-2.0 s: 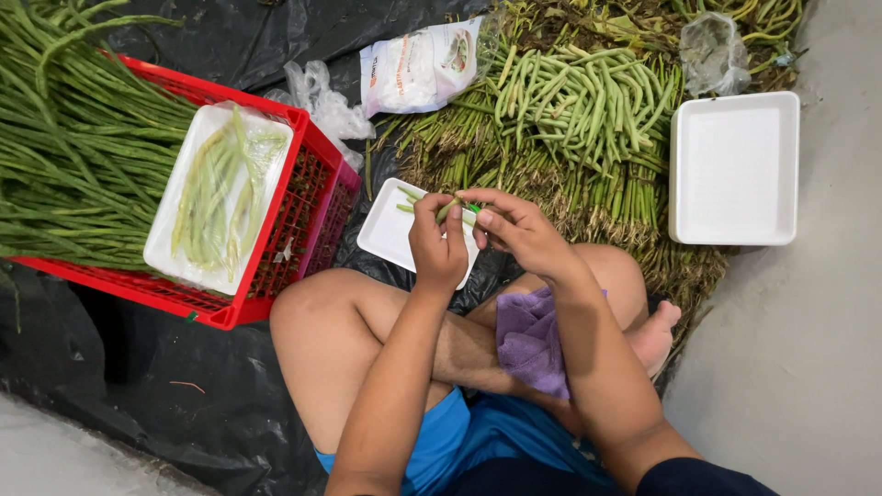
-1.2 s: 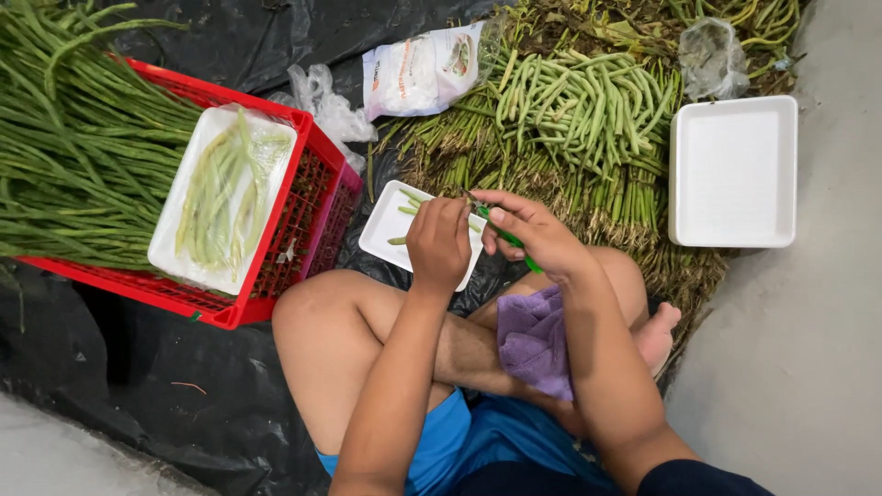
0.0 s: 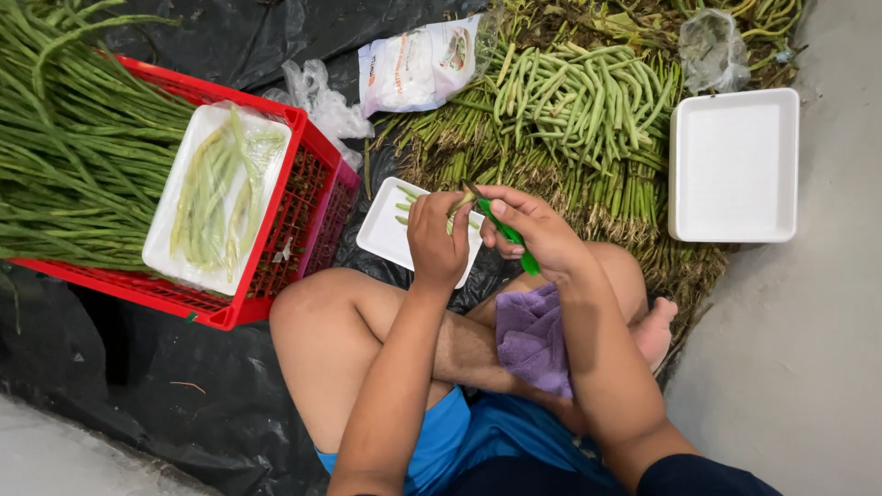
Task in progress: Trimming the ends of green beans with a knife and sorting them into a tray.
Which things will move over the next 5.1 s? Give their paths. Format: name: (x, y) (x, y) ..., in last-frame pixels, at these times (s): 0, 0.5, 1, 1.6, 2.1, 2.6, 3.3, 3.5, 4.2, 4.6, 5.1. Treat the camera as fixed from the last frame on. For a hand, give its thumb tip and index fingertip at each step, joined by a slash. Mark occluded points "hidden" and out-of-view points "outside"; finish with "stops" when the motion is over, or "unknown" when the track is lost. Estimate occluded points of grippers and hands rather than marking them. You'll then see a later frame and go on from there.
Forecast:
green-handled knife: (500, 226) (504, 224) (503, 224) (490, 204) (487, 205) (481, 208) (494, 200) (507, 195) (521, 174) (519, 176) (513, 183)
single green bean: (456, 207) (449, 211) (450, 211) (455, 251) (458, 256) (460, 246) (449, 243) stops
left hand: (469, 200)/(465, 195) (461, 200)/(463, 196) (460, 198)/(463, 195) (454, 198)/(462, 197) (450, 194)/(462, 193) (445, 192)/(459, 202) (410, 186)/(426, 188) (410, 186)/(426, 189) (417, 187)/(433, 191) (418, 188)/(433, 192) (442, 191)/(452, 192)
right hand: (498, 203)/(475, 186) (499, 201)/(478, 186) (501, 200)/(480, 185) (495, 204)/(477, 185) (483, 210)/(467, 186) (476, 214)/(460, 192) (498, 203)/(479, 179) (508, 192)/(491, 167) (524, 180)/(515, 140) (521, 181)/(513, 145) (506, 189)/(510, 141)

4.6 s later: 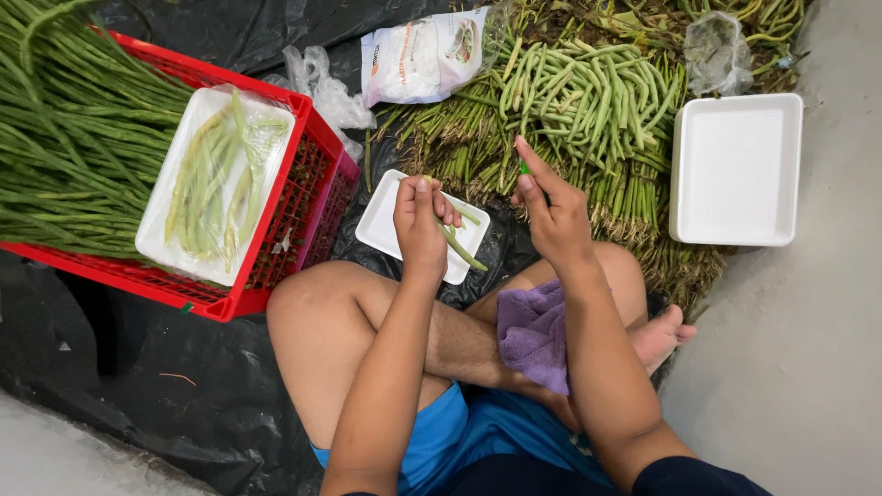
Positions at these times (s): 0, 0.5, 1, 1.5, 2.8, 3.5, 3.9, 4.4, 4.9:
green-handled knife: (525, 171) (519, 178) (530, 179) (491, 216) (527, 173) (533, 175) (534, 179) (516, 193) (516, 191)
single green bean: (449, 237) (449, 234) (449, 230) (439, 219) (423, 185) (423, 185) (437, 181) (448, 205) (441, 216)
left hand: (420, 181)/(436, 185) (446, 184)/(456, 185) (433, 187)/(440, 181) (396, 180)/(405, 175) (380, 186)/(379, 168) (380, 187)/(378, 168) (423, 186)/(345, 186) (477, 194)/(490, 178) (467, 194)/(483, 186)
right hand: (527, 177)/(520, 139) (511, 184)/(517, 136) (514, 186)/(521, 171) (472, 238)/(473, 223) (528, 189)/(531, 165) (507, 177)/(505, 170) (500, 180)/(505, 170) (484, 192)/(492, 186) (482, 194)/(492, 182)

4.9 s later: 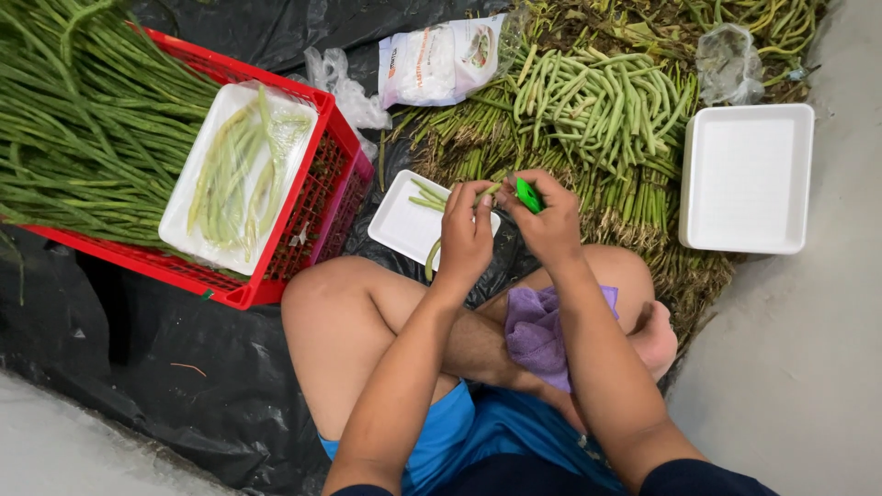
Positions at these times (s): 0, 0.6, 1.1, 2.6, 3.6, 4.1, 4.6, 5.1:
green-handled knife: (528, 194) (501, 195) (498, 196) (487, 199) (498, 200) stops
single green bean: (455, 218) (442, 225) stops
left hand: (481, 196)/(497, 189) (468, 191)/(476, 179) (469, 189)/(477, 183) (470, 189)/(477, 196) stops
right hand: (495, 197)/(506, 186) (492, 198)/(479, 170) (491, 201)/(474, 171) (489, 205)/(470, 176) (494, 204)/(478, 182) stops

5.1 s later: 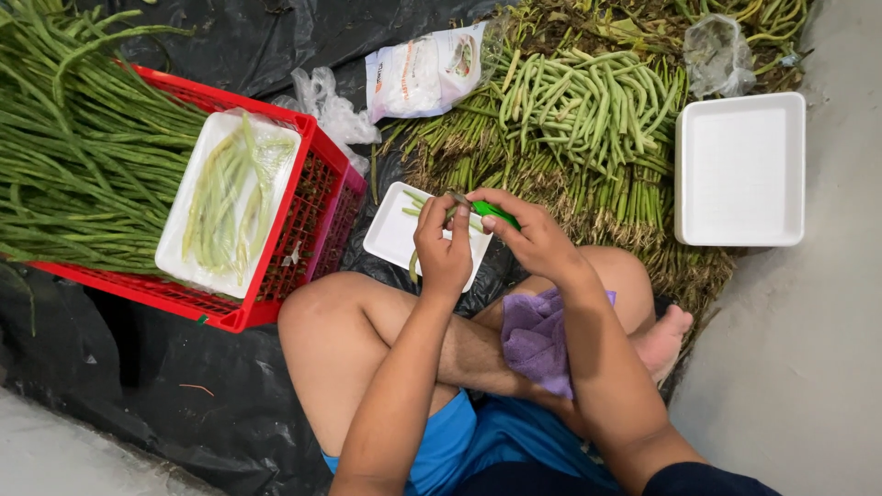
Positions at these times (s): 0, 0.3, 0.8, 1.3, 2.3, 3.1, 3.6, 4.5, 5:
green-handled knife: (492, 211) (494, 211) (494, 209) (505, 192) (493, 208) (503, 194) (540, 164) (547, 156) (554, 146)
single green bean: (426, 236) (424, 236) (427, 234) (436, 220) (442, 221) (447, 219) (446, 218) (449, 218) (449, 212)
left hand: (465, 202)/(471, 209) (465, 202)/(472, 208) (468, 204)/(474, 205) (443, 201)/(455, 194) (449, 209)/(443, 215) (459, 209)/(453, 212) (458, 206)/(453, 210) (462, 206)/(456, 209) (462, 198)/(454, 203)
right hand: (483, 216)/(466, 195) (487, 214)/(468, 193) (482, 212)/(466, 188) (501, 203)/(488, 177) (490, 213)/(474, 187) (500, 203)/(487, 171) (543, 174)/(534, 139) (548, 163)/(543, 135) (553, 154)/(548, 128)

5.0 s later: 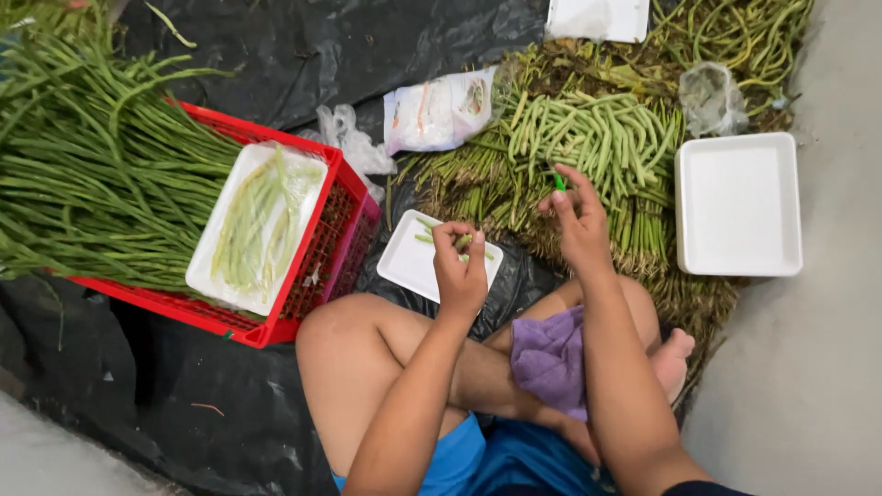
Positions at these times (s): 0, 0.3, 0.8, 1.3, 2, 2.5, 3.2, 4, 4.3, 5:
green-handled knife: (560, 183) (563, 183) (546, 196) (519, 247) (521, 236) (510, 238) (501, 240) (529, 225) (561, 197) (542, 200)
single green bean: (463, 241) (464, 241) (462, 240) (464, 242) (466, 244) (468, 257) (437, 242) (456, 227) stops
left hand: (476, 229)/(468, 234) (477, 228)/(472, 233) (477, 229)/(470, 227) (482, 226)/(487, 217) (486, 233)/(491, 237) (448, 230)/(472, 235) (377, 239)/(407, 224) (450, 225)/(455, 220) (440, 221)/(446, 221) (444, 220)/(451, 220)
right hand: (559, 190)/(554, 167) (560, 189)/(555, 165) (545, 203)/(539, 175) (516, 230)/(493, 217) (512, 234)/(495, 219) (485, 254)/(486, 238) (478, 256)/(481, 240) (502, 231)/(507, 219) (548, 211)/(558, 191) (553, 204)/(550, 189)

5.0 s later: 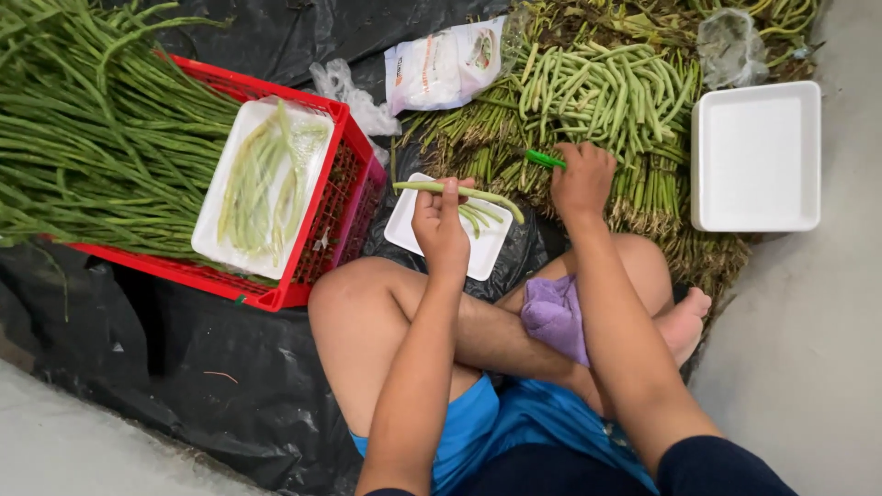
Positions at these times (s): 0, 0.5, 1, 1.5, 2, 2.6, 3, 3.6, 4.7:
green-handled knife: (551, 161) (569, 171) (569, 171) (569, 171) (569, 171) (569, 171) (569, 171) (569, 171) hidden
single green bean: (463, 192) (459, 198) (466, 195) (471, 191) (508, 206) (495, 204) (499, 197) (584, 258) (462, 217)
purple cloth: (555, 317) (565, 345) (572, 334) (565, 318) (557, 282) (525, 265) (538, 275) (622, 278) (567, 232)
left hand: (451, 182)/(457, 182) (462, 188)/(466, 189) (473, 192)/(478, 195) (478, 193)/(487, 194) (522, 210)/(526, 215) (510, 208)/(514, 208) (513, 200)/(516, 201) (586, 253)/(600, 247) (485, 204)/(488, 205)
right hand: (561, 166)/(559, 149) (567, 307)/(561, 291) (566, 306)/(557, 287) (562, 276)/(555, 265) (586, 229)/(573, 221) (525, 211)/(527, 193) (524, 250)/(520, 215) (620, 202)/(628, 196) (592, 171)/(610, 161)

